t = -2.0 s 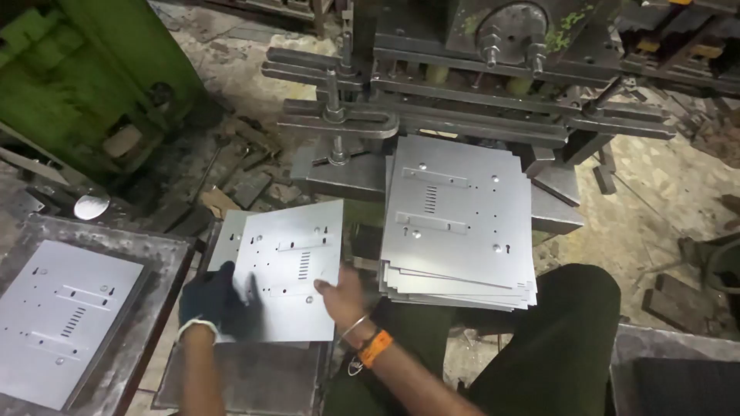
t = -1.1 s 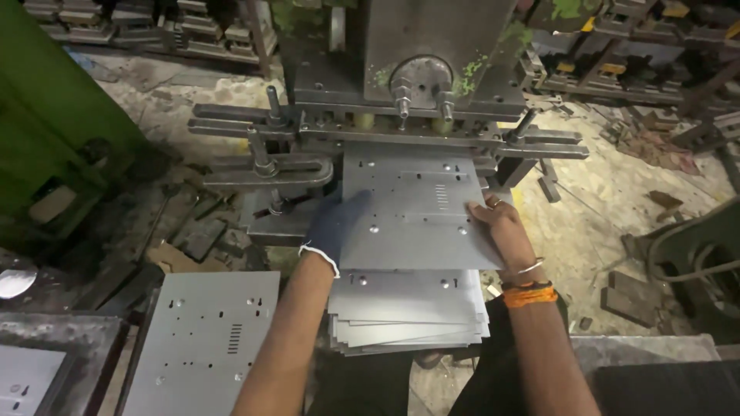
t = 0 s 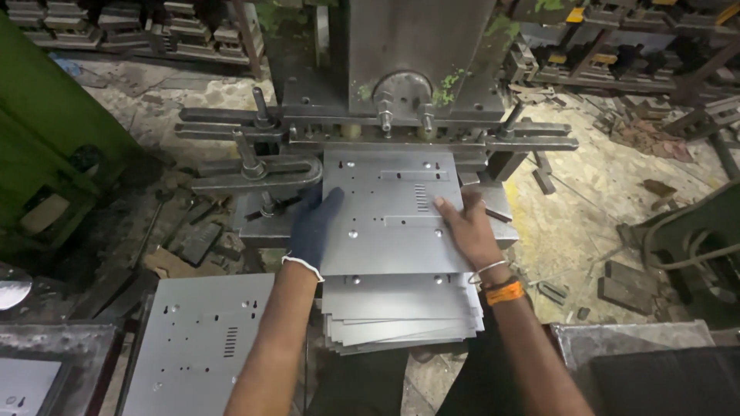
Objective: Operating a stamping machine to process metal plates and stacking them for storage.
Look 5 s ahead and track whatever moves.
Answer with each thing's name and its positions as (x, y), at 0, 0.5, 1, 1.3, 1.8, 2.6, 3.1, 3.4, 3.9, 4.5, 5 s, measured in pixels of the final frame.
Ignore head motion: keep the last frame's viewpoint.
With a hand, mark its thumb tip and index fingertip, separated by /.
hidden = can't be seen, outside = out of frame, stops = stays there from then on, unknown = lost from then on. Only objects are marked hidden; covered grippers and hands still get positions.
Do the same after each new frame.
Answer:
perforated metal plate: (393, 210) (384, 296) (397, 200) (390, 207) (391, 211) (380, 276) stops
perforated metal plate: (203, 346) (203, 346) (203, 346) (203, 346) (203, 346) (203, 346) (205, 347) (201, 338) (381, 243) (392, 202) (396, 206)
left hand: (337, 196)/(339, 188) (352, 232)/(370, 215) (354, 195)/(358, 188) (344, 186)/(347, 179) (313, 202)/(323, 194) (210, 265)/(208, 264) (164, 346)/(150, 381) (158, 350)/(154, 355) (332, 257)/(326, 222) (338, 200)/(342, 190) (339, 201)/(338, 183)
right hand: (441, 200)/(455, 192) (391, 235)/(385, 173) (457, 195)/(463, 212) (448, 189)/(450, 198) (446, 192)/(447, 200) (311, 303)/(300, 275) (224, 390)/(239, 373) (228, 363)/(244, 342) (445, 242)/(444, 241) (450, 202)/(455, 212) (444, 201)/(448, 196)

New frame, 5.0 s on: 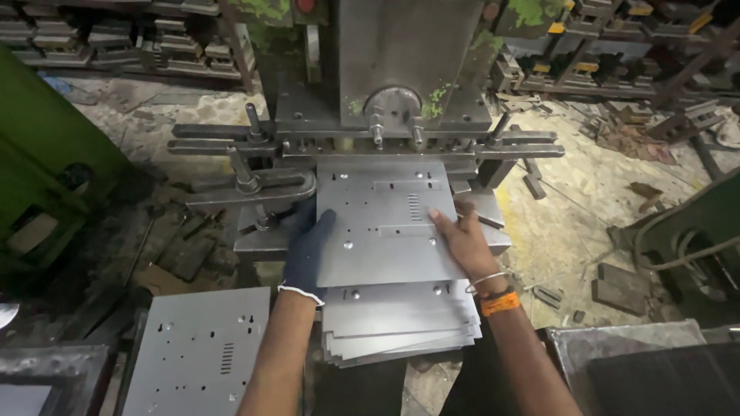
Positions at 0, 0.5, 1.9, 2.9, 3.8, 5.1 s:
perforated metal plate: (387, 220) (371, 312) (391, 228) (405, 266) hidden hidden
stack of notched metal plates: (399, 324) (399, 324) (399, 324) (418, 278) (420, 273) (495, 228)
left hand: (331, 215)/(331, 198) (317, 258)/(340, 251) (332, 213)/(336, 210) (371, 259)/(330, 239) (387, 278)/(343, 229) (413, 209)/(395, 213)
right hand: (436, 213)/(440, 207) (379, 258)/(368, 203) (442, 215)/(450, 218) (457, 250)/(456, 250) (463, 296)/(456, 288) (520, 241)/(521, 223)

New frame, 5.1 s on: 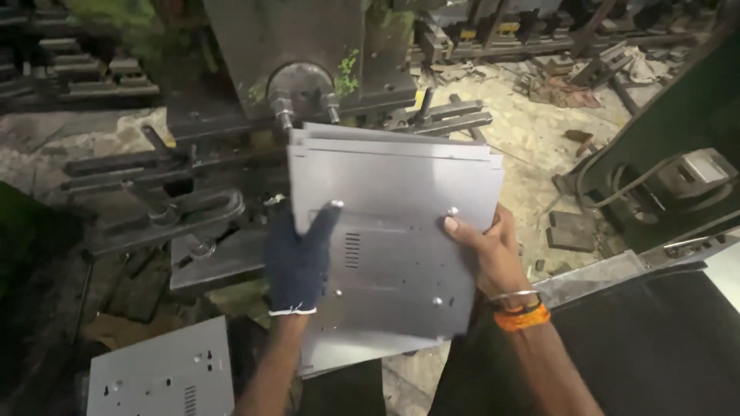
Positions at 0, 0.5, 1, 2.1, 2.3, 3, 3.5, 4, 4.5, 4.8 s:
stack of notched metal plates: (391, 233) (359, 246) (355, 243) outside outside outside outside stops
stack of notched metal plates: (364, 349) (364, 349) (364, 349) (364, 349) (364, 349) (364, 349) (364, 349) (372, 295) (353, 311) (362, 319)
left hand: (339, 212)/(325, 217) (288, 273)/(280, 253) (271, 270)/(252, 251) outside outside outside (535, 317)/(549, 310) (300, 291)/(283, 290) (295, 277)/(291, 283) (292, 272)/(278, 284)
right hand: (451, 223)/(451, 203) (417, 249)/(435, 222) (420, 252)/(424, 232) outside outside outside (693, 330)/(716, 280) (414, 266)/(422, 282) (390, 269)/(390, 254) (409, 282)/(409, 285)

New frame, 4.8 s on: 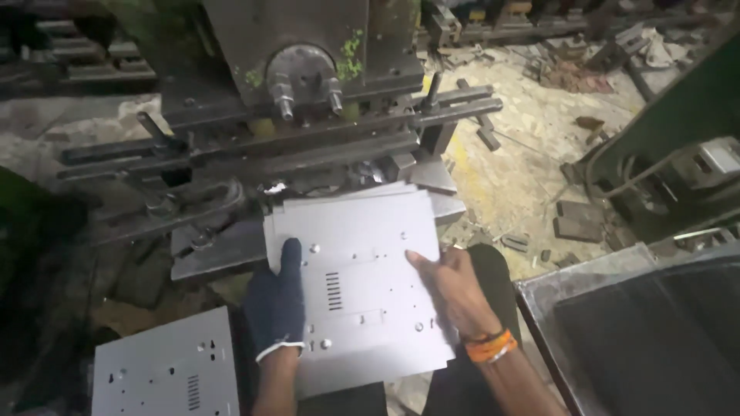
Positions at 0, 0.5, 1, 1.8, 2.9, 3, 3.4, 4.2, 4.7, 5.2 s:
stack of notched metal plates: (361, 289) (360, 172) (348, 166) (547, 277) outside outside outside outside hidden hidden
left hand: (295, 245)/(281, 258) (287, 179)/(265, 153) (278, 188)/(257, 158) (440, 295)/(456, 260) outside outside outside (567, 272)/(588, 267) (302, 327)/(299, 310) outside
right hand: (408, 257)/(409, 260) (418, 174)/(426, 161) (401, 166)/(408, 144) (595, 259)/(587, 272) outside outside outside (650, 303)/(674, 254) (309, 324)/(311, 312) (229, 388)/(234, 389)

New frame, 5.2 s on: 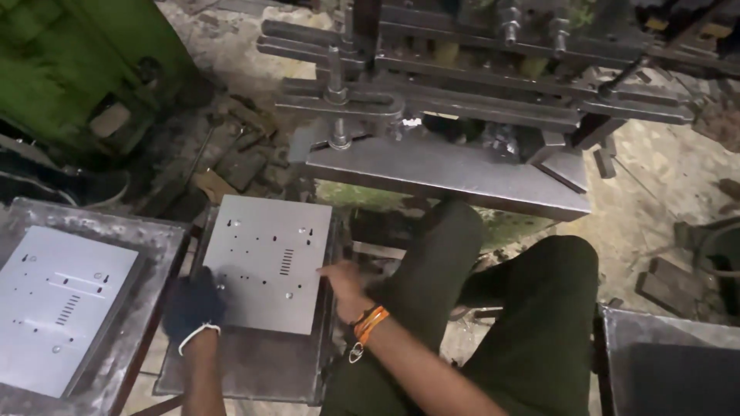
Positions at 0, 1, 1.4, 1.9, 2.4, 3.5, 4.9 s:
perforated metal plate: (264, 262) (284, 256) (267, 252) (323, 256) (520, 128) (522, 123) (539, 128)
left hand: (203, 268)/(185, 277) (238, 263)/(219, 277) (238, 261)/(198, 279) (269, 255)/(268, 260) (468, 114)/(468, 115) (453, 113)/(448, 107) (458, 109)/(457, 101)
right hand: (320, 271)/(322, 274) (327, 279)/(323, 282) (289, 301)/(298, 280) (388, 278)/(376, 249) (579, 127)/(569, 142) (567, 113)/(570, 117) (569, 132)/(563, 147)

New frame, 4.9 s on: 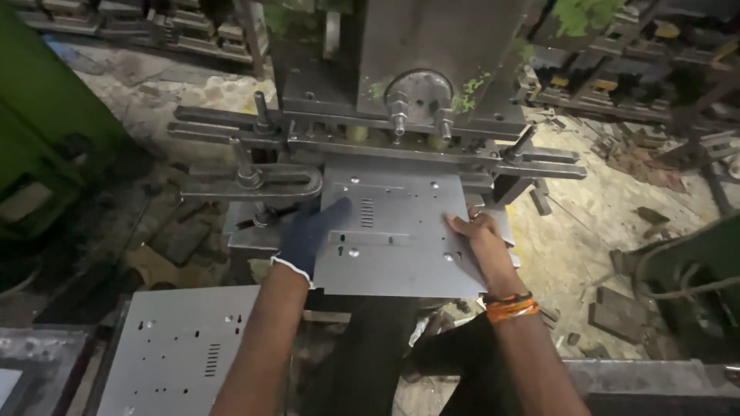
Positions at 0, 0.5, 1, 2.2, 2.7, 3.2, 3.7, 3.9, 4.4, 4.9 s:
perforated metal plate: (397, 229) (394, 232) (383, 292) (376, 335) stops
perforated metal plate: (185, 356) (185, 356) (185, 356) (177, 363) (397, 256) (397, 224) (396, 229) (393, 274) (424, 264) (405, 225)
left hand: (345, 204)/(348, 194) (337, 206)/(342, 202) (330, 277)/(331, 274) (117, 384)/(116, 394) (349, 260)/(348, 248) (348, 212)/(351, 212) (337, 209)/(349, 212) (373, 275)/(355, 232) (378, 254)/(391, 237) (353, 200)/(358, 200)
right hand: (448, 216)/(452, 226) (443, 218)/(441, 214) (428, 273)/(427, 272) (211, 393)/(220, 367) (456, 262)/(451, 255) (453, 215)/(465, 235) (444, 214)/(465, 213) (441, 244)/(445, 225) (459, 239)/(477, 213) (461, 218)/(466, 232)

